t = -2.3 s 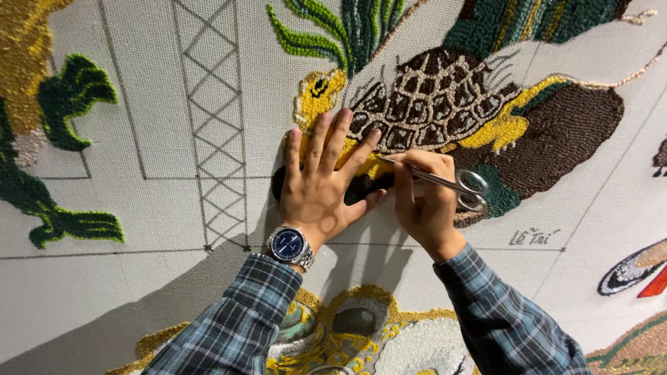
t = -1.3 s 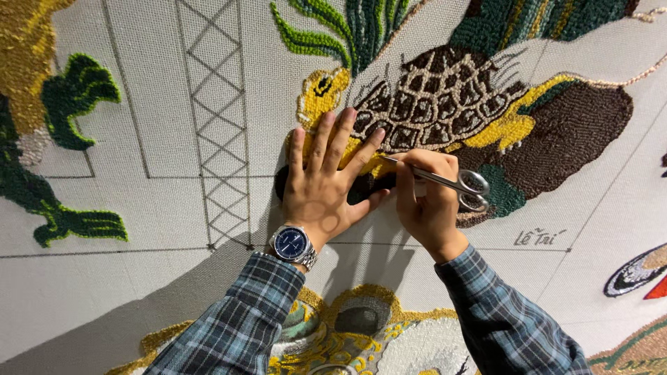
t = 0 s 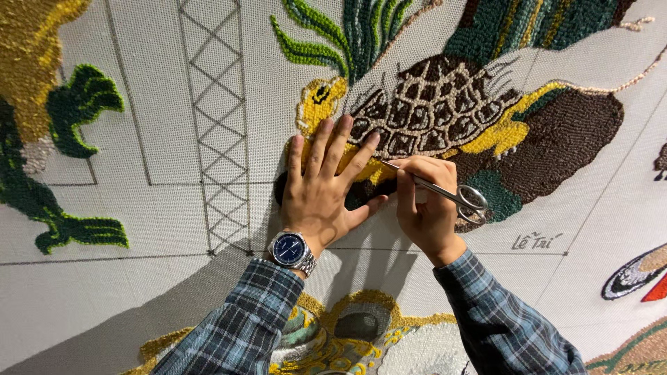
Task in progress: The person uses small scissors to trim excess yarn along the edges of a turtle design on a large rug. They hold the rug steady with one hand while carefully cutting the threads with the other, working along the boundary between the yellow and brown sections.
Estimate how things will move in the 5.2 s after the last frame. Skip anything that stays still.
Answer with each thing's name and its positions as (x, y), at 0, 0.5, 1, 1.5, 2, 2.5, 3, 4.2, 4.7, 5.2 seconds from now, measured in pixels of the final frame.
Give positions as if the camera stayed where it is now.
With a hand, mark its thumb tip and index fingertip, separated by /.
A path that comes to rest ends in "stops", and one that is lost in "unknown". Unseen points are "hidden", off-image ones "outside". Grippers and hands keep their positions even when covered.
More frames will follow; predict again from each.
small silver scissors: (438, 190) (423, 184) (427, 185) (424, 183) (431, 185) (430, 184) (430, 181) (431, 185) (437, 190) (439, 193)

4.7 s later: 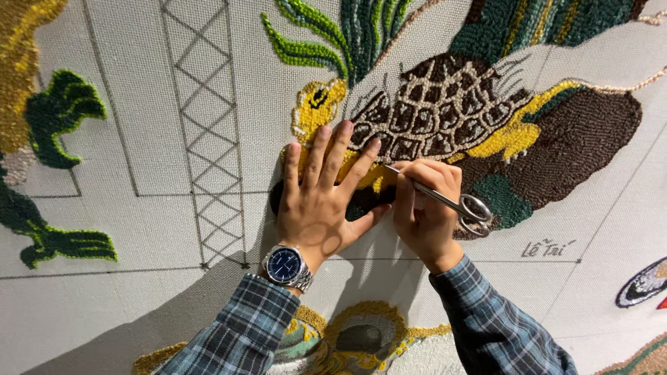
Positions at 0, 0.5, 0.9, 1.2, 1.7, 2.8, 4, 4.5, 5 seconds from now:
small silver scissors: (441, 199) (443, 202) (434, 196) (439, 202) (436, 204) (487, 190) (425, 214) (431, 214) (421, 209)
left hand: (386, 208)/(377, 142) (387, 207)/(376, 142) (386, 205)/(376, 142) (386, 206)/(375, 142) (388, 205)/(361, 134) (383, 212)/(347, 138) (383, 204)/(367, 144) stops
right hand: (405, 175)/(406, 173) (404, 175)/(405, 172) (399, 175)/(400, 170) (403, 176)/(404, 172) (396, 180)/(398, 175) (452, 185)/(442, 174) (395, 200)/(394, 190) (400, 201)/(402, 190) (391, 195)/(394, 186)

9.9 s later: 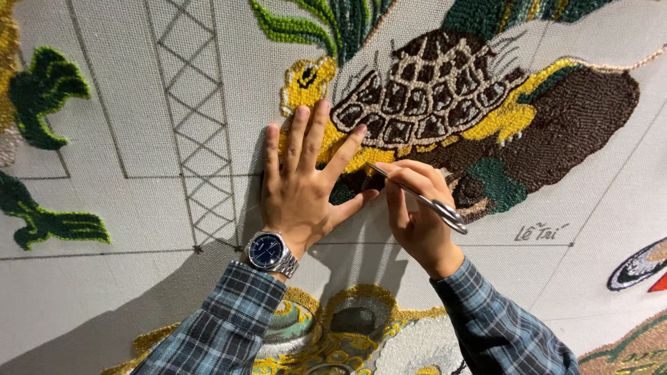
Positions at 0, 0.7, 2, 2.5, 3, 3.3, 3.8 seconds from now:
right hand: (390, 180)/(395, 171) (390, 178)/(397, 169) (388, 169)/(394, 160) (395, 170)/(399, 164) (384, 171)/(383, 161) (393, 172)/(399, 165) (393, 172)/(396, 163)

